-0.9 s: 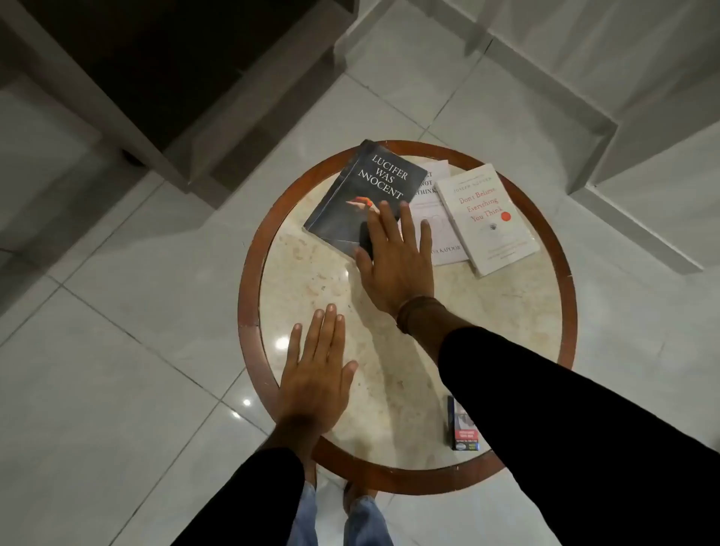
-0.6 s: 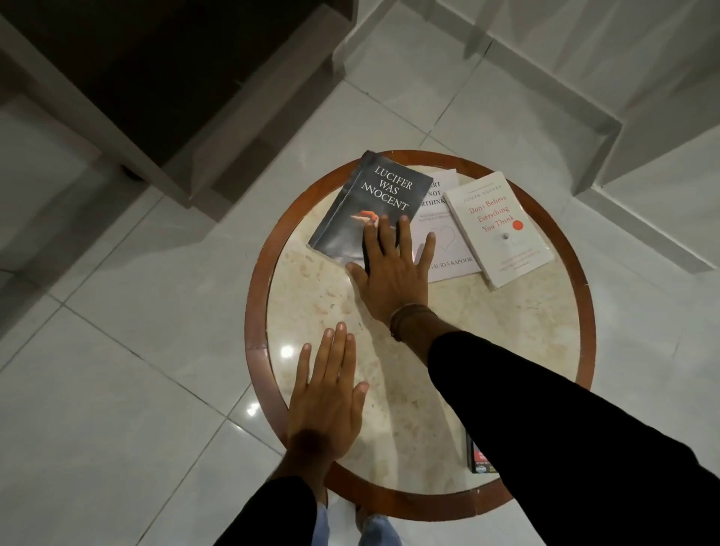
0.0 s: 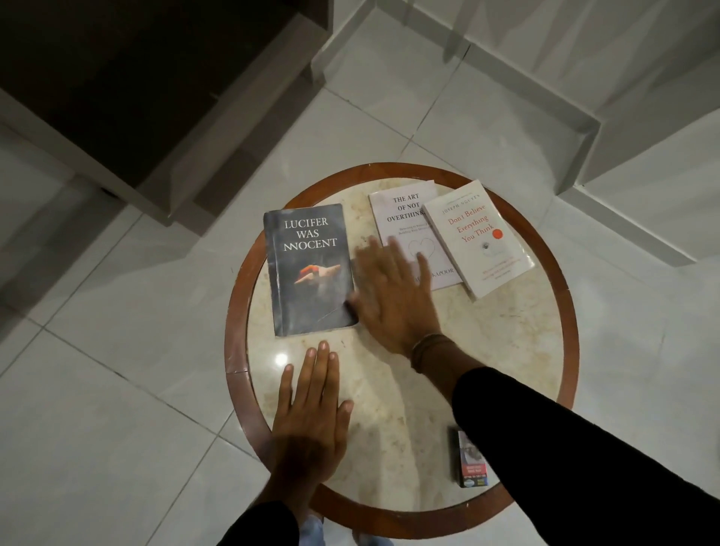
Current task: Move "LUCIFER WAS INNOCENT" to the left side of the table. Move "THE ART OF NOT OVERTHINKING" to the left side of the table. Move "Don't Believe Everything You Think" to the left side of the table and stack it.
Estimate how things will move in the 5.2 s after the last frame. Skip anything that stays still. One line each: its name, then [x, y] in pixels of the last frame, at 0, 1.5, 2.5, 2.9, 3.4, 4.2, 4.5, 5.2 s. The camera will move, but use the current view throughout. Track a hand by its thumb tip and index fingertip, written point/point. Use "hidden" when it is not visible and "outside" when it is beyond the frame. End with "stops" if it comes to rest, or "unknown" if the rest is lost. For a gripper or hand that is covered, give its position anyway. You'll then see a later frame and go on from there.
dark book "Lucifer Was Innocent": [311, 269] [311, 269] hidden hidden hidden hidden hidden [301, 244]
pale pink book "The Art of Not Overthinking": [414, 235] [410, 234] [314, 270] [314, 270] [314, 270] hidden hidden [304, 260]
white book "Don't Believe Everything You Think": [478, 239] [478, 239] [478, 239] [547, 252] [472, 242] [290, 263] [295, 266] [296, 277]
left hand: [346, 398]/[329, 358] [346, 399]/[330, 357] [344, 400]/[331, 356] [342, 399]/[327, 355] [342, 399]/[328, 354] [340, 389]/[330, 354] [286, 278]/[263, 277] [276, 292]/[263, 264]
right hand: [370, 283]/[379, 247] [432, 247]/[435, 235] [468, 268]/[498, 262] [499, 281]/[535, 273] [485, 273]/[476, 267] [337, 282]/[356, 287] [327, 266]/[354, 261] [336, 281]/[335, 254]

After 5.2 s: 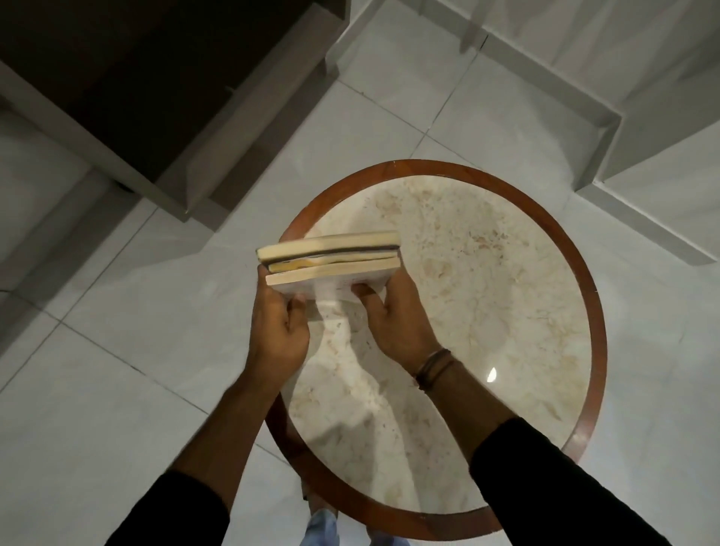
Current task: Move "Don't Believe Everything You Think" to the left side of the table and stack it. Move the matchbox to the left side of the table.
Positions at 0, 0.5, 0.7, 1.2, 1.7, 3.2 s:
dark book "Lucifer Was Innocent": [328, 244] [358, 220] [455, 232] hidden hidden hidden
pale pink book "The Art of Not Overthinking": [332, 260] [362, 236] hidden hidden hidden hidden
white book "Don't Believe Everything You Think": [334, 281] [361, 280] [457, 307] [554, 322] [552, 323] [549, 324]
small dark matchbox with red label: [498, 459] [498, 459] [498, 459] [498, 459] [498, 459] [353, 305]
left hand: [303, 293]/[289, 263] [332, 294]/[308, 256] [413, 334]/[408, 289] [517, 338]/[505, 310] [516, 340]/[490, 307] [328, 380]/[311, 339]
right hand: [364, 282]/[364, 254] [385, 290]/[394, 257] [476, 321]/[490, 298] [564, 331]/[565, 323] [570, 328]/[589, 334] [336, 318]/[360, 299]

